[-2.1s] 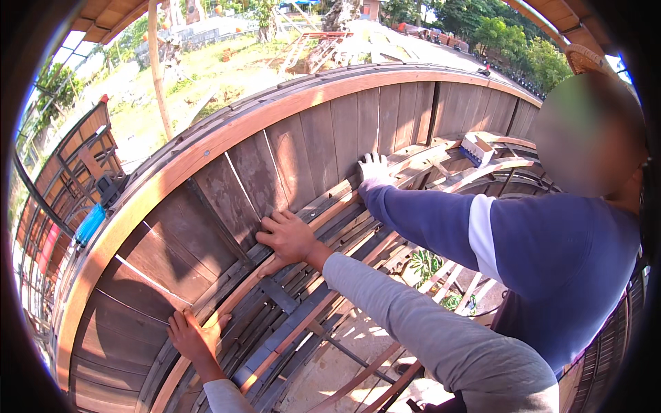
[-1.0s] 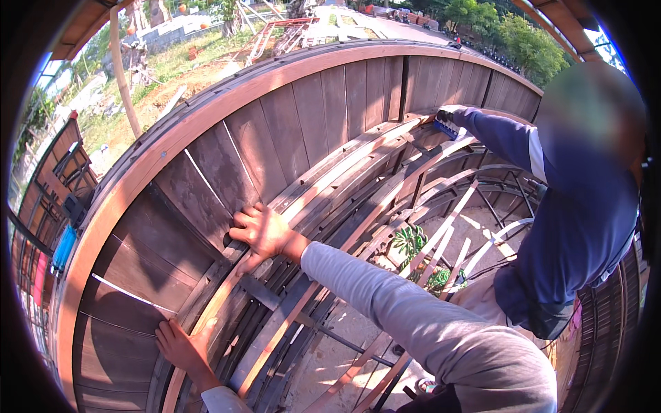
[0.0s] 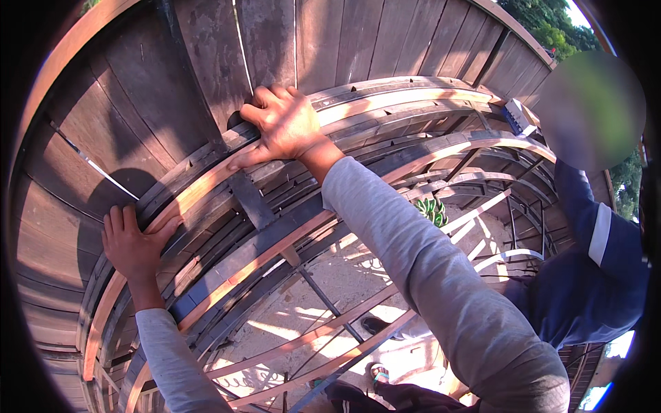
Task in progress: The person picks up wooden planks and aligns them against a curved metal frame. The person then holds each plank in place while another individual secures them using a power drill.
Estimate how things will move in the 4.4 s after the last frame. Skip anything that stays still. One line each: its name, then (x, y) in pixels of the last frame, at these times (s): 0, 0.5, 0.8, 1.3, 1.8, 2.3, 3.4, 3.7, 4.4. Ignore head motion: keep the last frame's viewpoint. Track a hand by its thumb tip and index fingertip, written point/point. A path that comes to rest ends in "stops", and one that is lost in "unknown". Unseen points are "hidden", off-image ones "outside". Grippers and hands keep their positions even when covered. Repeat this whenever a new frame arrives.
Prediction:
left hand: (173, 219)/(131, 211) (167, 214)/(130, 202) (168, 214)/(130, 202) (171, 214)/(132, 203) (171, 213)/(133, 205) (176, 212)/(135, 207) (167, 213)/(136, 201) (163, 215)/(136, 202) (156, 219)/(136, 203)

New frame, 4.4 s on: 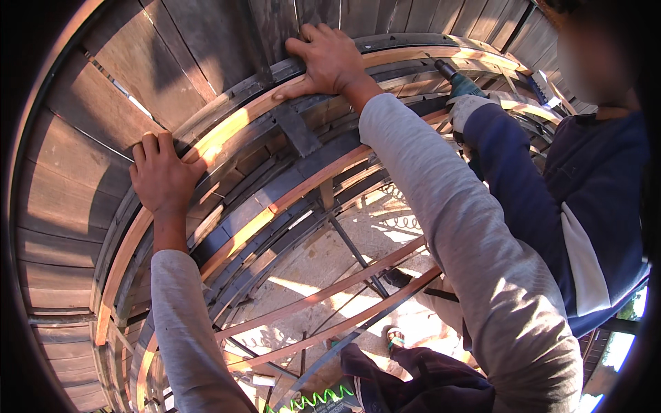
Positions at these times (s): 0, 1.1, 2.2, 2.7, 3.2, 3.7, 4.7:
long curved light wooden plank: (268, 100) (275, 104) (273, 103) (252, 114) (231, 114) (212, 121) (210, 134)
left hand: (187, 157)/(167, 141) (221, 155)/(174, 142) (169, 216)/(120, 184) (159, 216)/(125, 184) (161, 214)/(122, 184) (103, 329)/(116, 343) (111, 318)/(135, 349)
right hand: (279, 97)/(292, 48) (288, 101)/(304, 55) (307, 99)/(320, 49) (282, 115)/(300, 63) (158, 223)/(152, 175) (160, 228)/(156, 170) (173, 218)/(160, 165)

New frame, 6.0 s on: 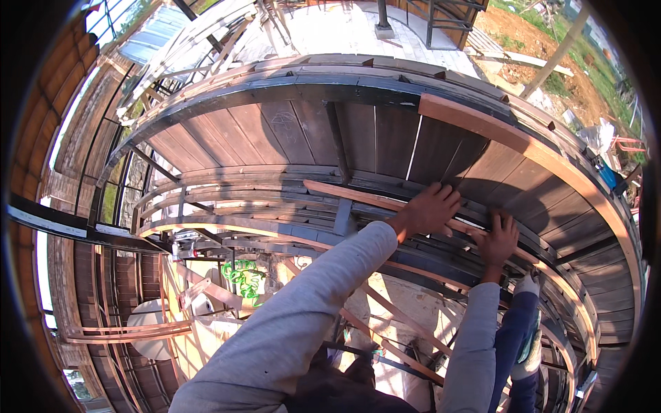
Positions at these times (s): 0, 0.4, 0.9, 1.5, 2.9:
left hand: (448, 234)/(455, 200) (451, 231)/(451, 208) (446, 231)/(447, 209) (447, 231)/(447, 211) (433, 274)/(441, 246)
right hand: (469, 228)/(493, 210) (497, 210)/(497, 215) (496, 208)/(495, 219) (498, 210)/(496, 219) (504, 205)/(503, 211)

